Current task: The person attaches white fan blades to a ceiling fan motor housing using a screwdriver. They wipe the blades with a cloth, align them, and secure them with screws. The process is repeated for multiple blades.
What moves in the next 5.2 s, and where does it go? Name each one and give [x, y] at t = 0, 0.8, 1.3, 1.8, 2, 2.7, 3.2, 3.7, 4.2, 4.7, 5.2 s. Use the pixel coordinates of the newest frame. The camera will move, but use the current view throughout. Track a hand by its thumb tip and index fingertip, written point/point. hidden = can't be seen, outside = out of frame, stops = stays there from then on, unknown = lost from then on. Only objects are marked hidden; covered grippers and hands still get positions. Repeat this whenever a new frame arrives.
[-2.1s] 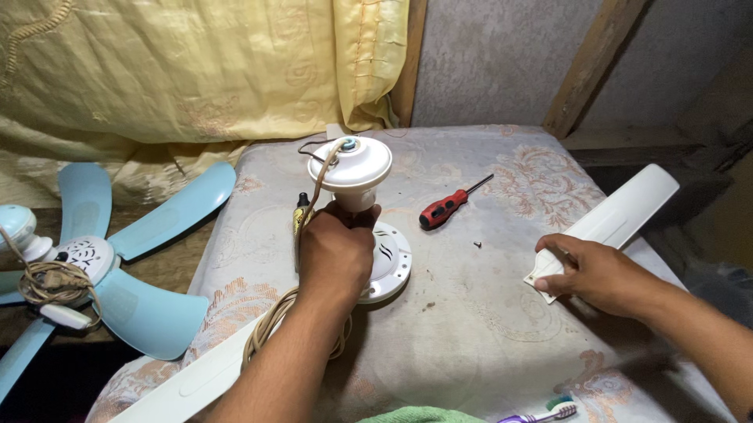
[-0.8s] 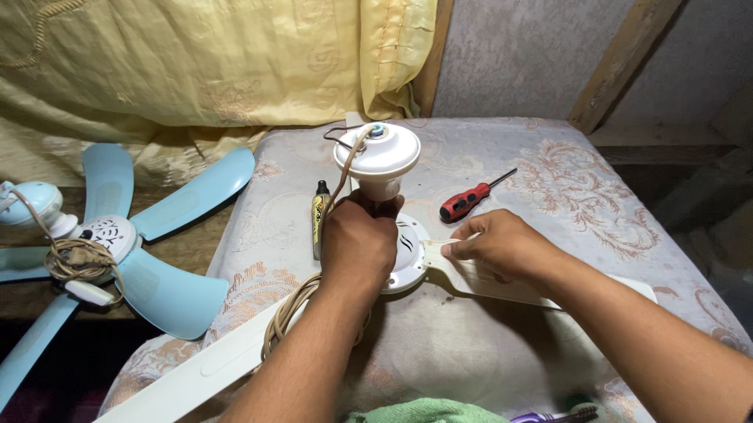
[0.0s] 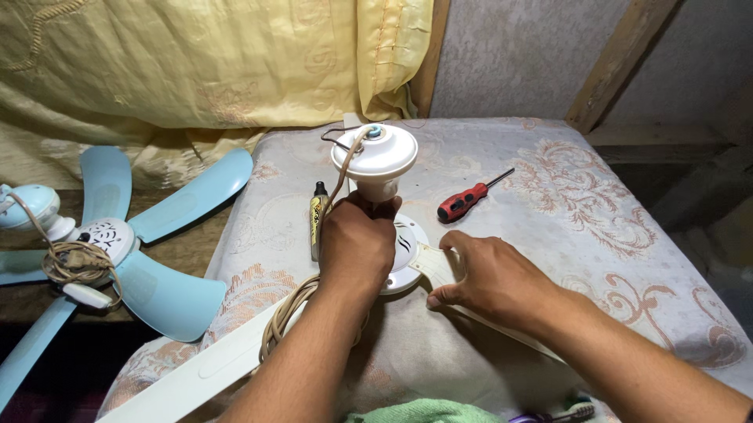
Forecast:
small screw: hidden hidden hidden hidden hidden hidden [450, 280] [448, 274] [429, 248] hidden hidden
left hand: [386, 215]/[394, 208] [390, 231]/[391, 225] [410, 229]/[393, 225] [436, 249]/[416, 261] [455, 269]/[446, 274] [469, 293]/[458, 279] [437, 275]/[436, 291] [441, 268]/[442, 288] [454, 279]/[448, 298] stops
right hand: [423, 306]/[444, 250] [427, 302]/[435, 243] [424, 303]/[432, 232] [460, 263]/[457, 262] [467, 274]/[456, 265] [466, 281]/[442, 276] [461, 280]/[447, 284] [459, 273]/[448, 274] [441, 247]/[439, 239] [431, 252]/[429, 242] [427, 251]/[432, 251]

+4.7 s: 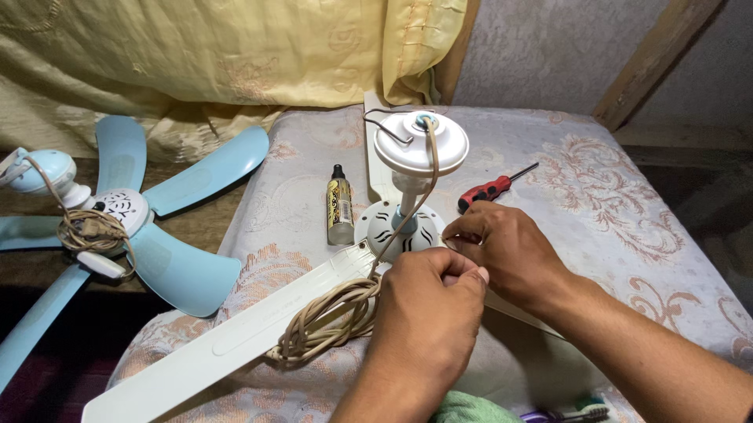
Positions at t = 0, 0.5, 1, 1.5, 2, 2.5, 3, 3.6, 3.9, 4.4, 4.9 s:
red and black screwdriver: [495, 188] [495, 188] [495, 188] [487, 195] [520, 138] [516, 163] [512, 163] [507, 168] [505, 169] [502, 180] [501, 178]
left hand: [482, 269]/[477, 288] [479, 271]/[475, 292] [479, 271]/[476, 288] [470, 267]/[469, 285] [472, 253]/[478, 276] [443, 212]/[449, 200] [450, 208]/[452, 198] [465, 194]/[468, 182] [482, 127]/[487, 122] [543, 109]/[523, 104] [530, 116]/[506, 95]
right hand: [451, 245]/[449, 234] [447, 243]/[452, 243] [454, 233]/[454, 231] [499, 213]/[466, 180] [507, 135]/[505, 130] [541, 131]/[519, 143] [534, 135]/[510, 145] [499, 151]/[509, 137] [498, 150]/[499, 128] [487, 173]/[488, 148] [495, 180]/[486, 158]

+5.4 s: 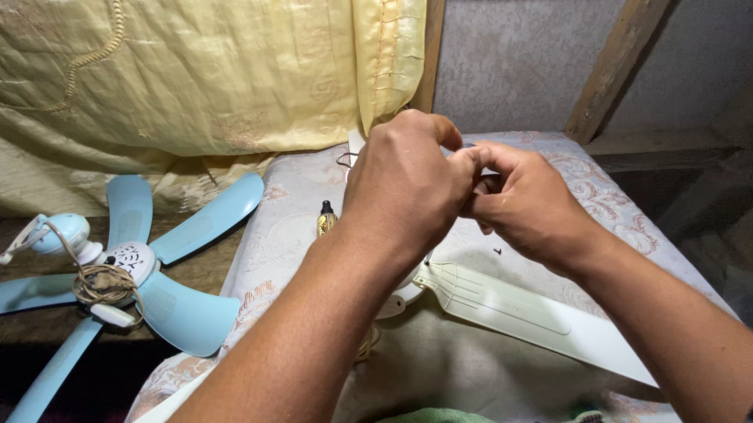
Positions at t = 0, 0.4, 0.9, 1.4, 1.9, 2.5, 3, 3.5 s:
left hand: [467, 152]/[453, 154] [464, 146]/[451, 154] [461, 148]/[449, 157] [464, 152]/[447, 165] [468, 151]/[445, 175] [477, 147]/[448, 176] [466, 148]/[447, 168] [468, 149]/[448, 176]

